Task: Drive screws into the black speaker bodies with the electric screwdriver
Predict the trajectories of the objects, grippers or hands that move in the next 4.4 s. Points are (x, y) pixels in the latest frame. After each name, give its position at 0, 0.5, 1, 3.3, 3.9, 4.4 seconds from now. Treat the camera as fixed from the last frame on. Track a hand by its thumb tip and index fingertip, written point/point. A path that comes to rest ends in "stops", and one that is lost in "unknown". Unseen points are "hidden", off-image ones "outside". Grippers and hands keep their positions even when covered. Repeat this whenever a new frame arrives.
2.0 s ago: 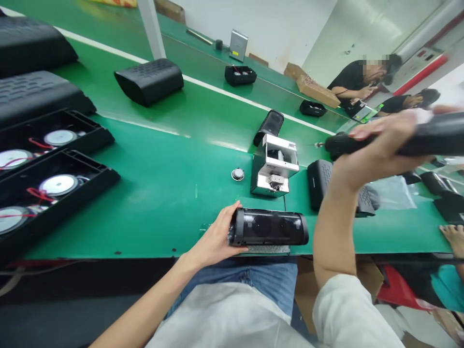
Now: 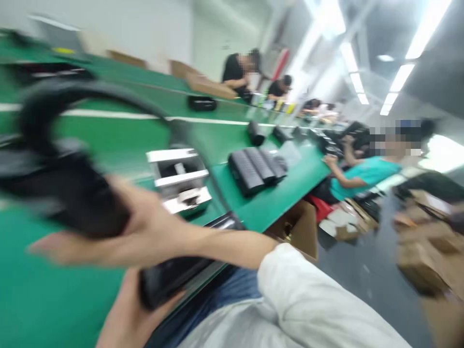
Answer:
black electric screwdriver: hidden hidden (229, 126) hidden (216, 121) (229, 137)

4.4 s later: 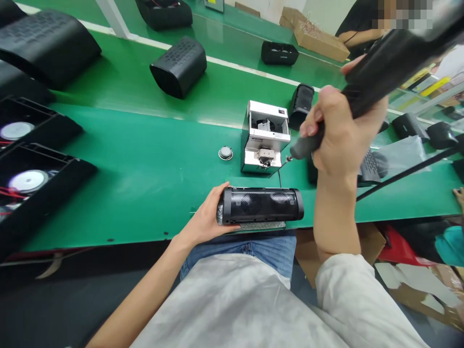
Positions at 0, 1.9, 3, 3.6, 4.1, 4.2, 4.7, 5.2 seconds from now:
black electric screwdriver: (381, 75) hidden (422, 124) (388, 152) (384, 144) (386, 139) (435, 54) (358, 56)
black speaker body with mesh grille: (261, 206) (257, 207) (256, 207) (257, 207) (248, 206) (250, 206) (262, 206) (262, 207)
left hand: (238, 224)/(230, 183) (234, 224)/(225, 179) (237, 224)/(224, 179) (234, 224)/(227, 186) (229, 214)/(222, 181) (231, 215)/(222, 180) (239, 224)/(229, 183) (241, 226)/(228, 181)

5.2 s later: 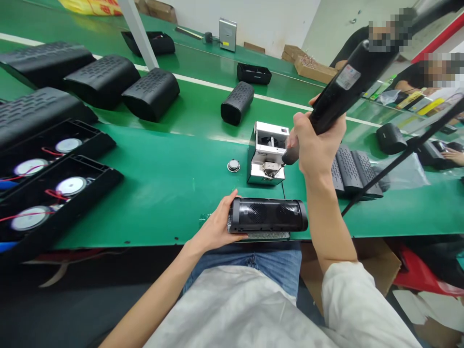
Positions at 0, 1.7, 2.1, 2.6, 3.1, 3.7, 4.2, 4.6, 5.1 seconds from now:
black electric screwdriver: (341, 92) hidden hidden (391, 110) (341, 95) (342, 91) (372, 215) (360, 216) (349, 217)
black speaker body with mesh grille: (268, 216) (258, 219) (249, 221) (268, 216) (267, 215) (268, 215) (269, 216) (266, 216) (260, 216)
left hand: (247, 234)/(237, 189) (257, 249)/(251, 193) (256, 246)/(249, 192) (248, 233)/(242, 194) (249, 233)/(243, 194) stops

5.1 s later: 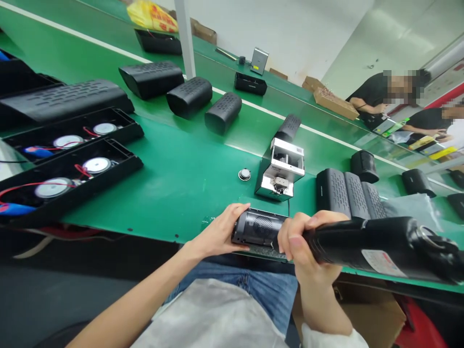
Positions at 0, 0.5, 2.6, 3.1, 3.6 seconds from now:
black electric screwdriver: (366, 246) (441, 213) hidden hidden (425, 169)
right hand: (286, 239)/(312, 226) (388, 205)/(419, 180) unknown

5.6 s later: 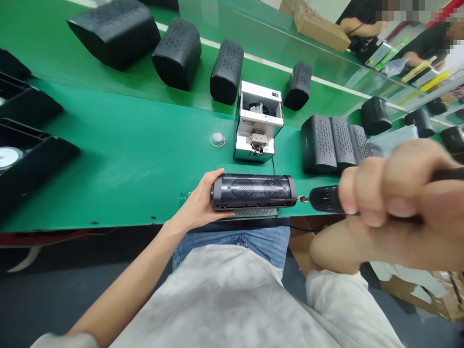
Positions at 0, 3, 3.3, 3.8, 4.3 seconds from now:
black electric screwdriver: hidden (373, 35) (336, 17) (387, 95) (454, 198)

